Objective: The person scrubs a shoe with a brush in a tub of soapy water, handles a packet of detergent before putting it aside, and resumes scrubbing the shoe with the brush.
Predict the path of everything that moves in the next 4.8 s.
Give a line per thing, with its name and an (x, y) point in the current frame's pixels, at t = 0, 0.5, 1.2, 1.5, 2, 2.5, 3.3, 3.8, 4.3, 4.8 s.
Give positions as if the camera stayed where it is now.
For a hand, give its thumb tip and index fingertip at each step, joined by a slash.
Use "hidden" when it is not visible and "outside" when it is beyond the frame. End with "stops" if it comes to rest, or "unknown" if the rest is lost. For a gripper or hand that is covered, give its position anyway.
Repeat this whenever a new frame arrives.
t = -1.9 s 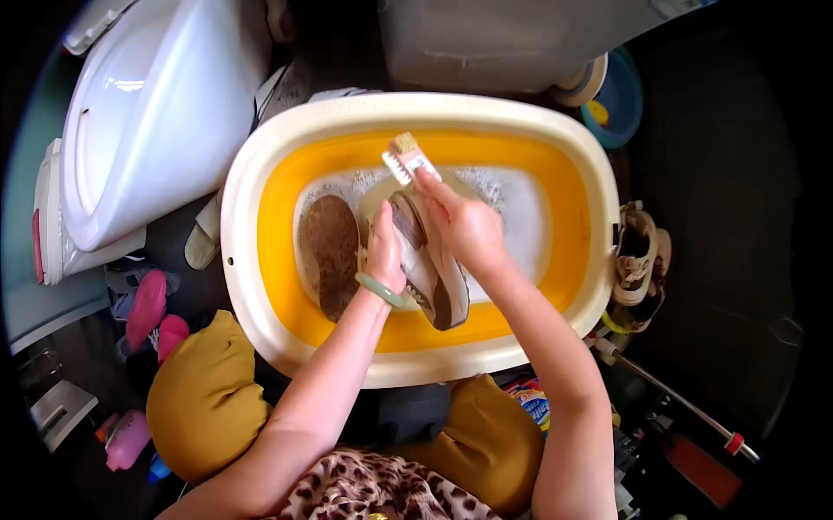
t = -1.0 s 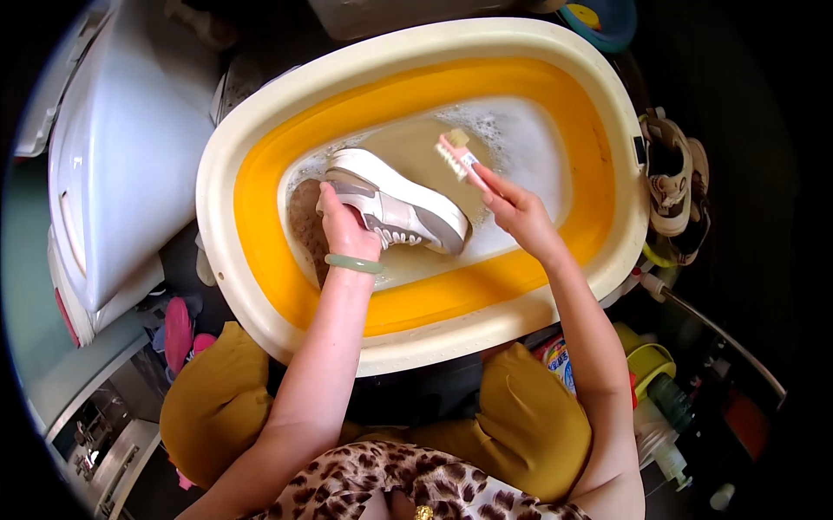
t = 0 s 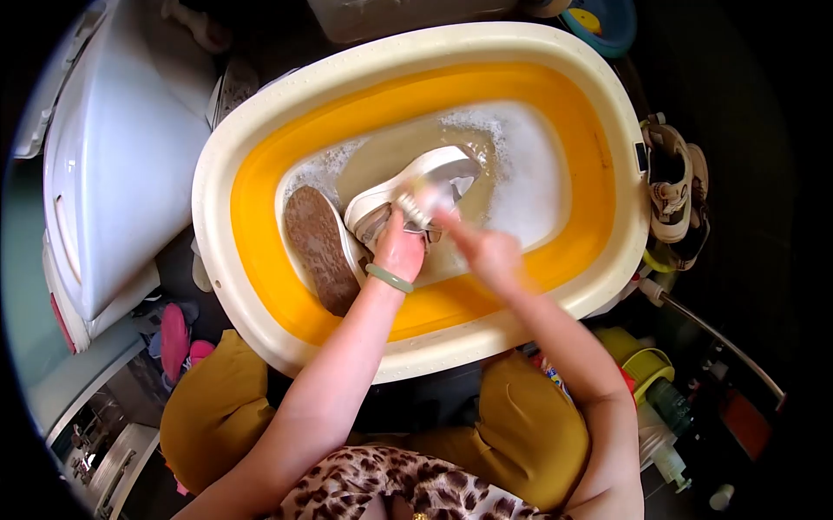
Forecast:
white and grey sneaker: (410, 195) (408, 194) (419, 198) (426, 202) (410, 200) (411, 197) (427, 221) (438, 190) (440, 162) (435, 177)
pink scrubbing brush: (424, 204) (460, 165) (411, 198) (396, 199) (468, 163) (511, 176) (486, 206) (538, 146) (522, 145) (443, 200)
left hand: (385, 177)/(403, 166) (390, 176)/(409, 169) (404, 185)/(413, 192) (414, 186)/(425, 197) (390, 178)/(403, 177) (392, 183)/(403, 181) (355, 194)/(381, 181) (388, 187)/(411, 176) (430, 133)/(426, 134) (400, 140)/(422, 143)
right hand: (439, 228)/(423, 203) (470, 186)/(459, 158) (429, 217)/(412, 195) (417, 218)/(401, 189) (476, 183)/(475, 159) (510, 184)/(511, 163) (507, 222)/(493, 196) (536, 174)/(534, 144) (519, 160)/(524, 135) (444, 222)/(436, 195)

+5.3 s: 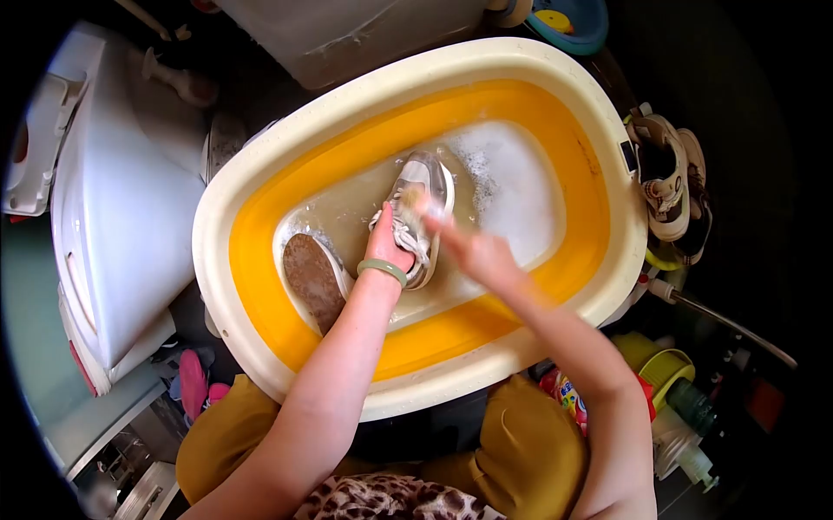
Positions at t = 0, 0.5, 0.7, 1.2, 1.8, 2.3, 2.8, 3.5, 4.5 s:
white and grey sneaker: (418, 214) (414, 220) (409, 213) (409, 218) (422, 217) (421, 210) (424, 219) (429, 238) (424, 233)
pink scrubbing brush: (422, 205) (416, 168) (407, 256) (423, 188) (435, 180) (423, 191) (429, 222) (408, 250) (496, 195)
left hand: (373, 180)/(399, 177) (362, 172)/(388, 169) (357, 179)/(381, 178) (359, 174)/(386, 173) (382, 176)/(407, 166) (381, 184)/(397, 172) (403, 200)/(413, 196) (432, 232)/(434, 223) (434, 226)/(430, 216)
right hand: (433, 220)/(420, 197) (427, 190)/(411, 168) (418, 276)/(397, 248) (436, 212)/(418, 188) (436, 193)/(429, 162) (427, 200)/(419, 175) (430, 237)/(419, 208) (421, 270)/(409, 240) (478, 211)/(474, 185)

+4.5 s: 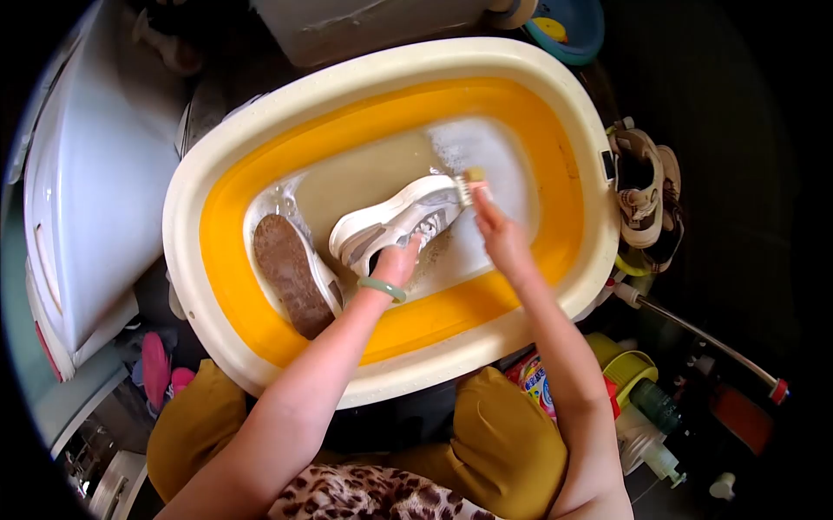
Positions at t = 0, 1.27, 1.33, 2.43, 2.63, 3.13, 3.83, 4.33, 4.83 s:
pink scrubbing brush: (474, 190) (396, 229) (438, 202) (418, 168) (411, 189) (410, 205) (426, 176) (448, 199) (437, 163)
left hand: (409, 216)/(405, 206) (406, 219)/(410, 213) (413, 220)/(408, 207) (383, 192)/(386, 183) (382, 191)/(387, 183) (385, 191)/(388, 182) (396, 195)/(399, 185) stops
right hand: (455, 204)/(453, 178) (419, 246)/(404, 216) (444, 224)/(433, 196) (414, 183)/(405, 161) (408, 201)/(399, 175) (409, 221)/(399, 191) (418, 184)/(418, 158) (433, 201)/(434, 182) (430, 157)/(428, 137)

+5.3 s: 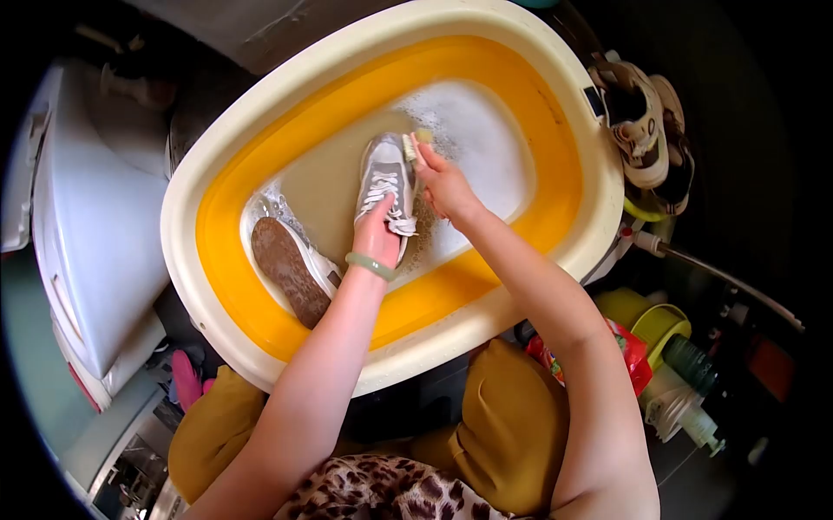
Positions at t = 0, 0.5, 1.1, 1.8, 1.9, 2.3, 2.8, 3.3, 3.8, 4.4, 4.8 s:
white and grey sneaker: (387, 195) (383, 202) (374, 186) (372, 193) (369, 189) (369, 188) (372, 191) (369, 195) (355, 205) (351, 198) (353, 208)
pink scrubbing brush: (418, 151) (405, 159) (365, 211) (393, 147) (361, 206) (361, 213) (365, 188) (378, 147) (344, 142) (348, 217) (360, 155)
left hand: (381, 176)/(384, 167) (363, 170)/(367, 160) (331, 167)/(348, 161) (323, 169)/(344, 153) (321, 173)/(344, 160) (319, 173)/(342, 163) (334, 175)/(355, 162) (322, 180)/(344, 168) (309, 182)/(326, 172) (305, 183)/(322, 175) (314, 180)/(331, 173)
right hand: (407, 142)/(409, 125) (406, 161)/(397, 133) (377, 224)/(358, 193) (400, 160)/(383, 132) (384, 221)/(359, 198) (378, 227)/(356, 204) (382, 197)/(361, 175) (388, 158)/(365, 137) (358, 147)/(336, 125) (367, 216)/(341, 198) (370, 168)/(348, 148)

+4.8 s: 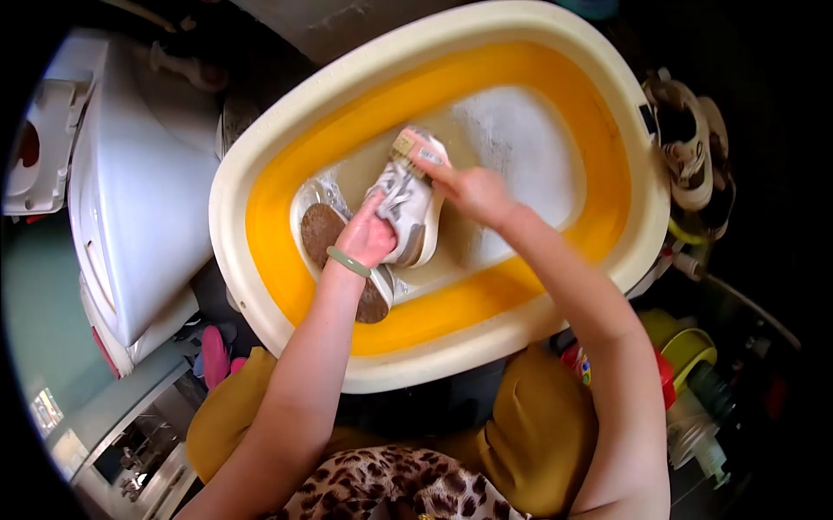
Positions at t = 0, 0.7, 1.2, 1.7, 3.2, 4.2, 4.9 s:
white and grey sneaker: (407, 204) (425, 190) (437, 186) (438, 155) (435, 164) (386, 190) (401, 185)
pink scrubbing brush: (419, 152) (449, 239) (470, 235) (486, 208) (450, 192) (449, 176) (424, 135)
left hand: (371, 172)/(388, 167) (388, 169)/(412, 167) (401, 168)/(424, 160) (379, 138)/(410, 121) (400, 152)/(423, 141) (320, 162)/(344, 150) (339, 157)/(360, 145)
right hand: (429, 166)/(408, 144) (466, 254)/(443, 228) (478, 250)/(458, 215) (496, 230)/(478, 199) (463, 225)/(439, 191) (467, 212)/(437, 183) (446, 172)/(417, 135)

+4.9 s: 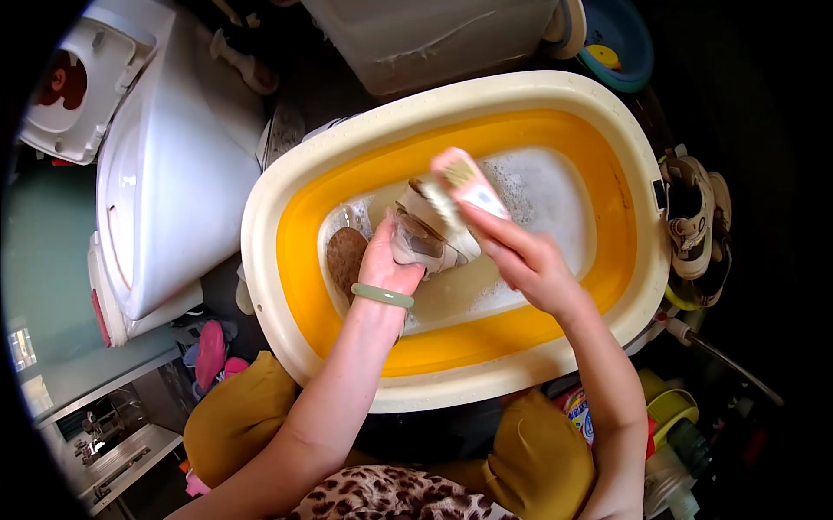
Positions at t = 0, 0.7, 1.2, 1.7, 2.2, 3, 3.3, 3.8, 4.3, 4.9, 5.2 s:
white and grey sneaker: (429, 227) (431, 231) (425, 235) (435, 249) (441, 246) (438, 253) (458, 233) (451, 236) (437, 235) (438, 220) (447, 222)
pink scrubbing brush: (466, 188) (487, 244) (483, 248) (505, 270) (497, 288) (485, 203) (501, 269) (483, 256) (472, 216) (463, 250) (473, 219)
left hand: (378, 190)/(398, 183) (405, 190)/(411, 181) (413, 204)/(409, 195) (433, 228)/(430, 218) (444, 255)/(441, 235) (425, 232)/(434, 229) (447, 210)/(471, 217) (432, 218)/(460, 218) (426, 221)/(455, 217) (405, 204)/(440, 198) (410, 201)/(449, 195)
right hand: (478, 225)/(460, 187) (495, 277)/(478, 245) (487, 277)/(473, 241) (515, 290)/(499, 258) (506, 306)/(487, 279) (485, 214)/(476, 185) (499, 294)/(491, 258) (486, 276)/(475, 247) (465, 237)/(455, 212) (467, 270)/(448, 246) (478, 248)/(462, 218)

